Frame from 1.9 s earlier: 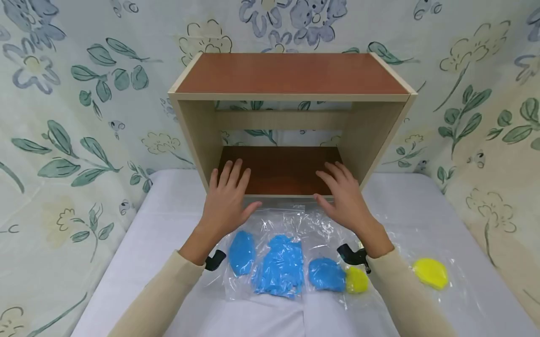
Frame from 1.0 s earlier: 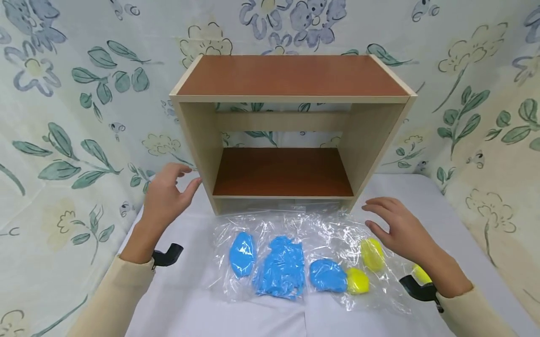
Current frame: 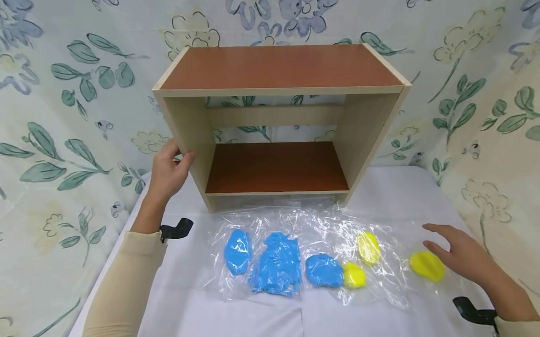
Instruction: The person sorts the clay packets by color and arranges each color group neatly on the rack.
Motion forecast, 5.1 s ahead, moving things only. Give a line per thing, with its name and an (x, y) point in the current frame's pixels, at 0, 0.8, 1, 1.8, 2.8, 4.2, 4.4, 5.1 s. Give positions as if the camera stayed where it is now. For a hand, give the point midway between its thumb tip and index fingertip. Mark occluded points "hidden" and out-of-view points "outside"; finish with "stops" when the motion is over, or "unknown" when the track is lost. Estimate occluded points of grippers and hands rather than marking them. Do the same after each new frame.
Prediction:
yellow clay packet: (428, 266) (433, 264) (432, 262) (427, 260) (431, 206) (452, 129) (459, 117) (479, 38)
right hand: (429, 238) (429, 264) (430, 261) (427, 257) (436, 206) (458, 126) (467, 112) (490, 30)

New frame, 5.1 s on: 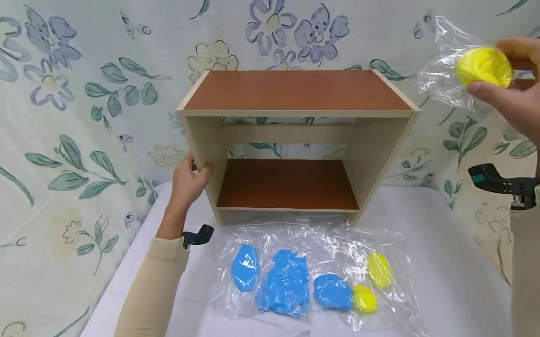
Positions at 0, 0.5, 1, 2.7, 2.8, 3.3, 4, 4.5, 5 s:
yellow clay packet: (484, 68) (401, 79) (375, 89) (367, 91) stops
right hand: (495, 59) (406, 75) (376, 85) (491, 98) (489, 109) (423, 178) (395, 257) (375, 270) (379, 268)

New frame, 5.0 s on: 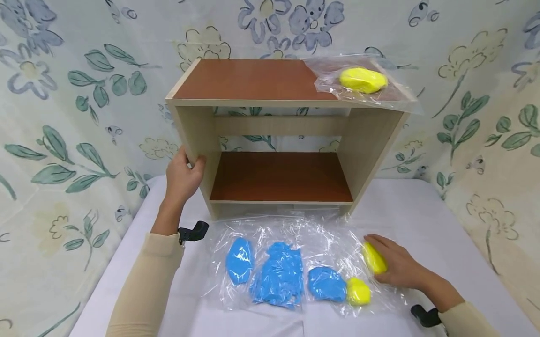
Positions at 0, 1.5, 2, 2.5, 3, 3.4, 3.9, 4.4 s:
yellow clay packet: (375, 257) (428, 240) (408, 228) (337, 222) (297, 212) (283, 205) (280, 175) (325, 56)
right hand: (372, 259) (424, 236) (403, 230) (337, 226) (299, 221) (286, 213) (290, 182) (334, 68)

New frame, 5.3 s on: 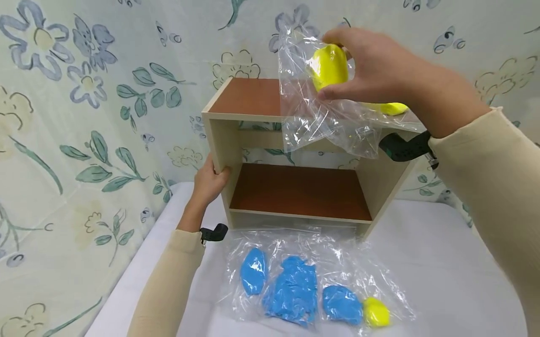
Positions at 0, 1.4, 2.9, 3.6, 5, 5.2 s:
yellow clay packet: (329, 69) (314, 81) (316, 89) stops
yellow clay packet: (376, 313) (376, 313) (376, 313) (373, 311) outside outside
right hand: (325, 66) (314, 78) (368, 228) (360, 294) outside outside

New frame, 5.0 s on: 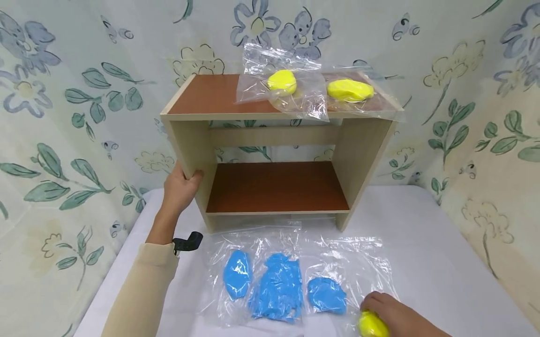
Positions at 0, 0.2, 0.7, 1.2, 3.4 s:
yellow clay packet: (373, 326) (384, 320) (431, 280) (386, 238) hidden
right hand: (367, 331) (377, 325) (417, 281) (379, 241) unknown

